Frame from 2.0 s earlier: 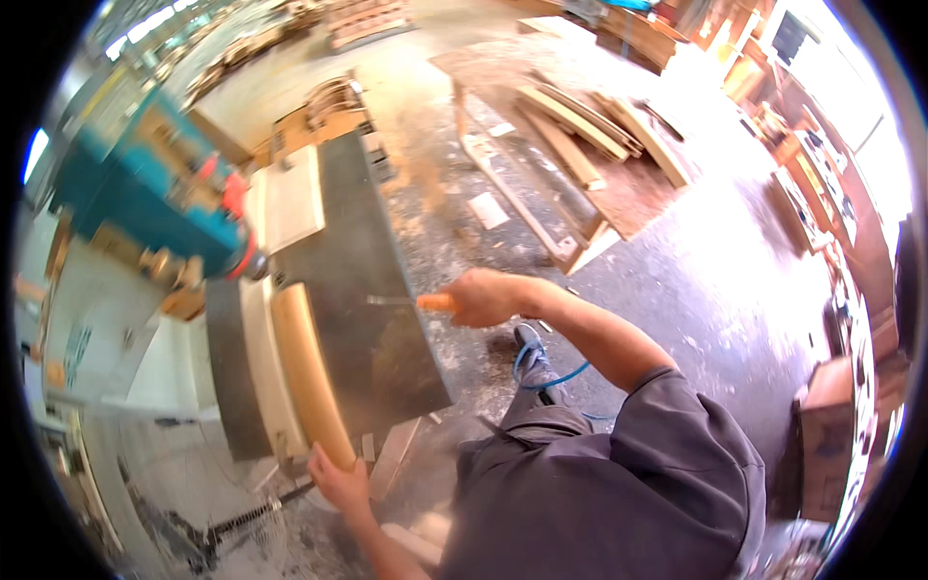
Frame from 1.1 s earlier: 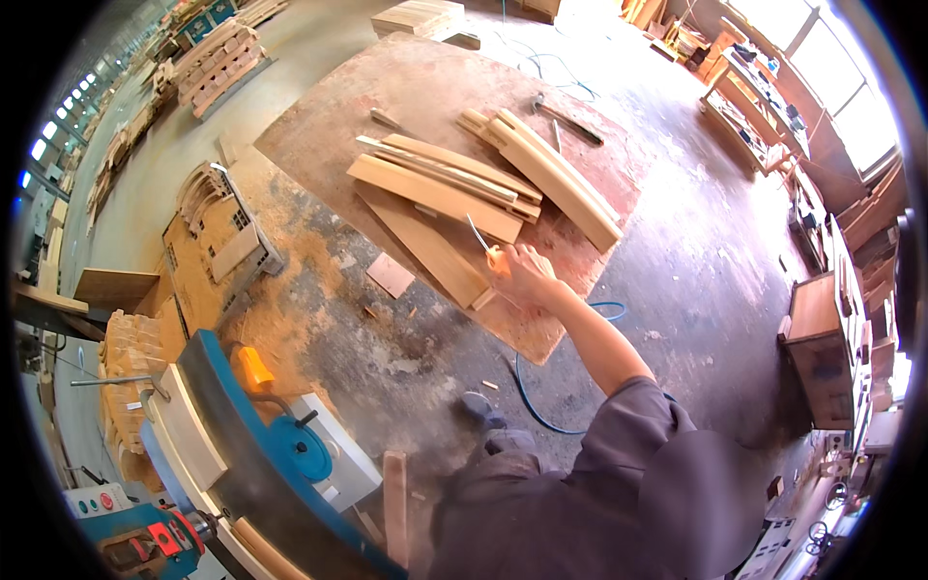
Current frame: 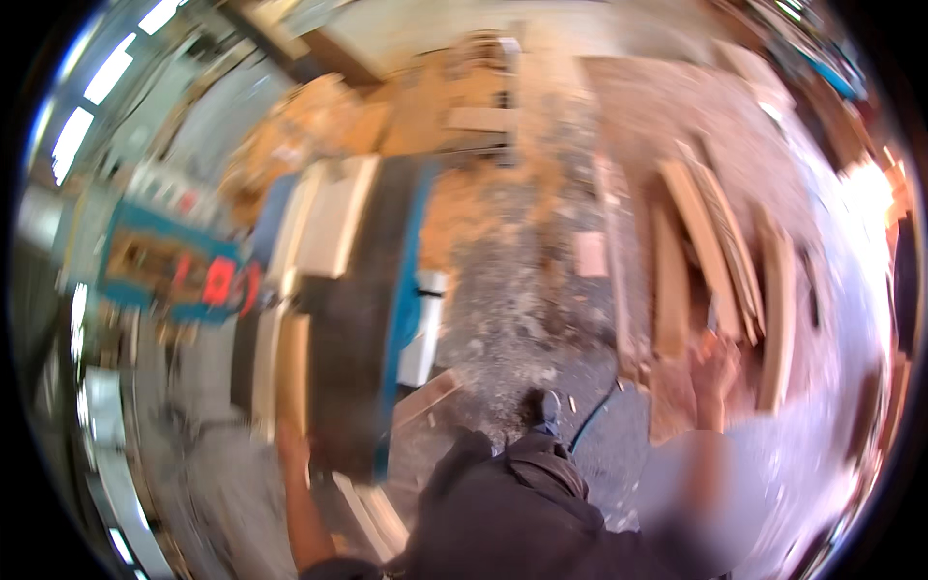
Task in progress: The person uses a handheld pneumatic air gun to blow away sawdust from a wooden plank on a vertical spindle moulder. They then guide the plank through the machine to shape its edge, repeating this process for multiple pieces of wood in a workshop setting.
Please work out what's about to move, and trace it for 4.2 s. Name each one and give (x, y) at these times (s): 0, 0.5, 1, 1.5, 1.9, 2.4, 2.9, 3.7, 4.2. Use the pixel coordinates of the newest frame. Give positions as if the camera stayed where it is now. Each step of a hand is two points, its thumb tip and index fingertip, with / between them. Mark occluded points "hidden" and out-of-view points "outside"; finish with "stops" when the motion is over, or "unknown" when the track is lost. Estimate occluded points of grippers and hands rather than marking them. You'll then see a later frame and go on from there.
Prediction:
orange air gun with blue hose: (710, 345) (708, 344) (708, 344) (708, 344) (708, 344) (718, 345) (370, 388) (391, 430) (502, 407)
tan wooden plank with slot: (293, 380) (290, 395) (324, 401) (326, 414) stops
thin pale wooden strip: (725, 232) (715, 214) (708, 227) (693, 257) (427, 300) (299, 425) (280, 371) (279, 358) (271, 358)
left hand: (306, 438)/(285, 422) (301, 448)/(283, 433) (332, 459)/(309, 432) (396, 425)/(366, 397) (454, 431)/(451, 406) (320, 491)/(311, 484) (293, 427)/(283, 412) (288, 380)/(281, 371) (286, 375)/(271, 363)
right hand: (696, 347)/(718, 331) (745, 284)/(755, 290) (741, 273)/(751, 286) (664, 342)/(670, 329) (599, 401)/(615, 375) (702, 352)/(712, 327) (395, 394)/(397, 369) (416, 434)/(424, 410) (518, 413)/(534, 390)

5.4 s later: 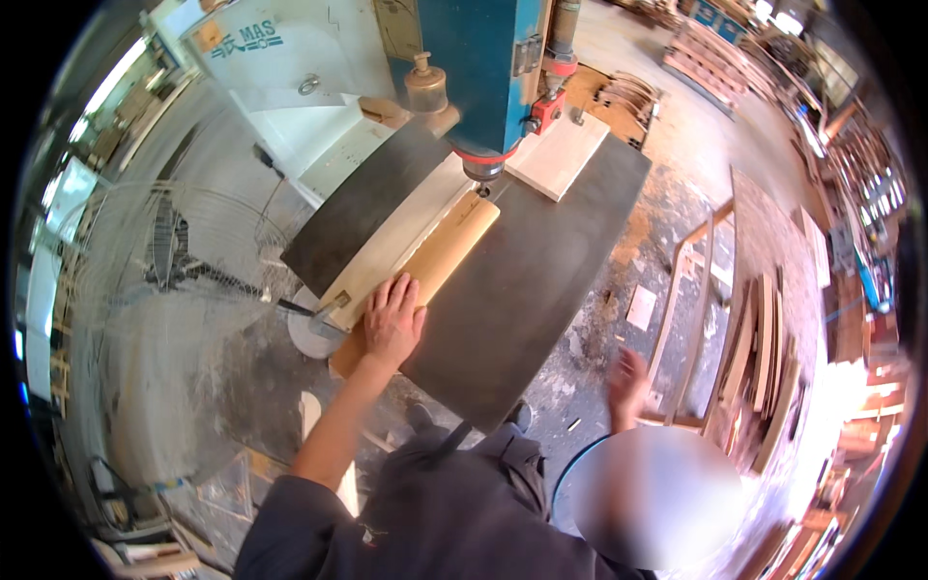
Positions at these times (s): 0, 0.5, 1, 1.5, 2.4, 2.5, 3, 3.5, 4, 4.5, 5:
orange air gun with blue hose: (731, 432) (731, 432) (731, 432) (731, 432) (731, 432) (731, 432) (726, 428) (739, 417) (576, 234) (520, 238) (512, 259)
tan wooden plank with slot: (423, 275) (423, 283) (429, 271) (434, 265) (443, 245) (459, 244) (458, 241) (454, 241) stops
left hand: (420, 311)/(413, 283) (388, 368)/(391, 342) (393, 358)/(398, 334) (400, 351)/(407, 325) (418, 327)/(429, 299) (422, 326)/(433, 300) (407, 322)/(423, 299) (408, 322)/(419, 299) (419, 319)/(431, 292) (429, 319)/(437, 290) (430, 316)/(439, 287)
right hand: (622, 362)/(633, 343) (444, 266)/(467, 248) (452, 260)/(475, 242) (457, 255)/(478, 238) (461, 244)/(485, 228) (464, 251)/(488, 233) (712, 418)/(726, 408) (726, 420)/(735, 412) (587, 252)/(600, 239) (552, 253)/(566, 243) (532, 275)/(540, 272)

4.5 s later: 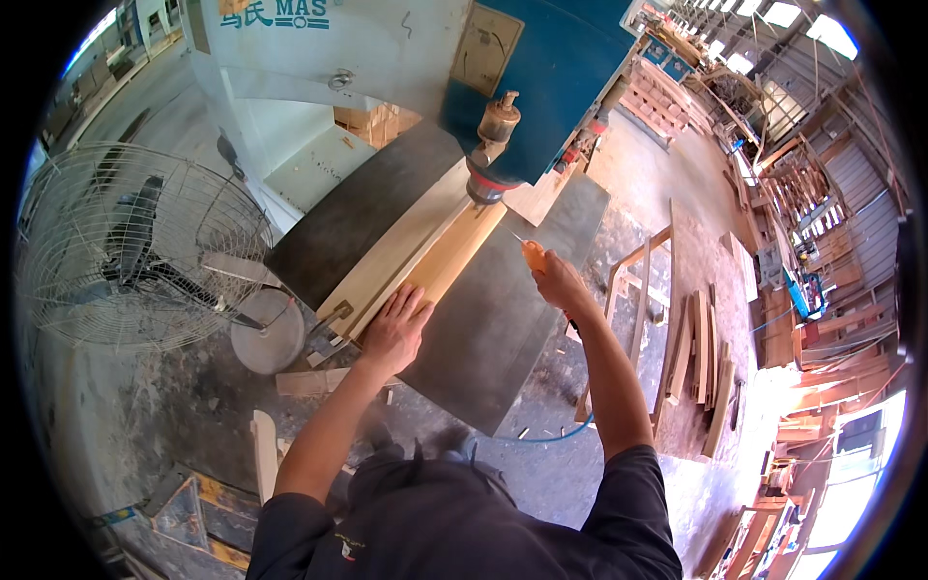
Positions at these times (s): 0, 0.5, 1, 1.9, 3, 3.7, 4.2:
orange air gun with blue hose: (534, 257) (523, 274) (518, 301) (526, 302) (605, 417) (619, 408) (655, 427)
tan wooden plank with slot: (442, 264) (445, 260) (444, 260) (443, 260) (412, 322) stops
thin pale wooden strip: (413, 258) (413, 258) (413, 258) (413, 258) (410, 257) (363, 242) (349, 216)
right hand: (535, 271)/(544, 263) (514, 290)/(519, 288) (509, 316)/(512, 318) (515, 318)/(519, 315) (573, 429)/(579, 411) (591, 420)/(591, 410) (641, 437)/(652, 432)

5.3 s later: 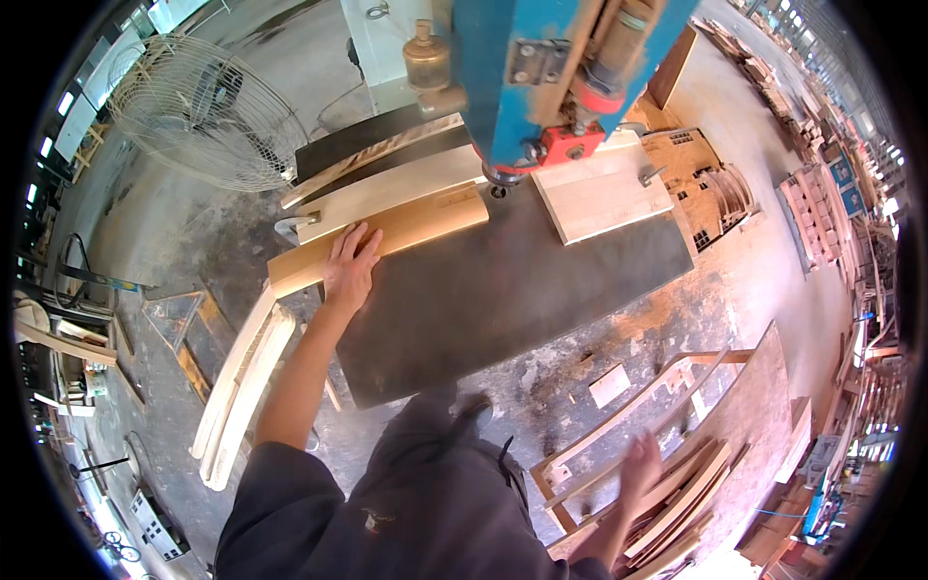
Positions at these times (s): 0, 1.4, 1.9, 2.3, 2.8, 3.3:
tan wooden plank with slot: (381, 235) (415, 222) (430, 216) stops
left hand: (374, 258)/(377, 233) (354, 261)/(308, 245) (380, 255)/(337, 236) stops
right hand: (629, 440)/(641, 431) (437, 260)/(449, 224) (456, 254)/(469, 219) (543, 209)/(543, 187) (533, 206)/(530, 184) (534, 205)/(532, 186)

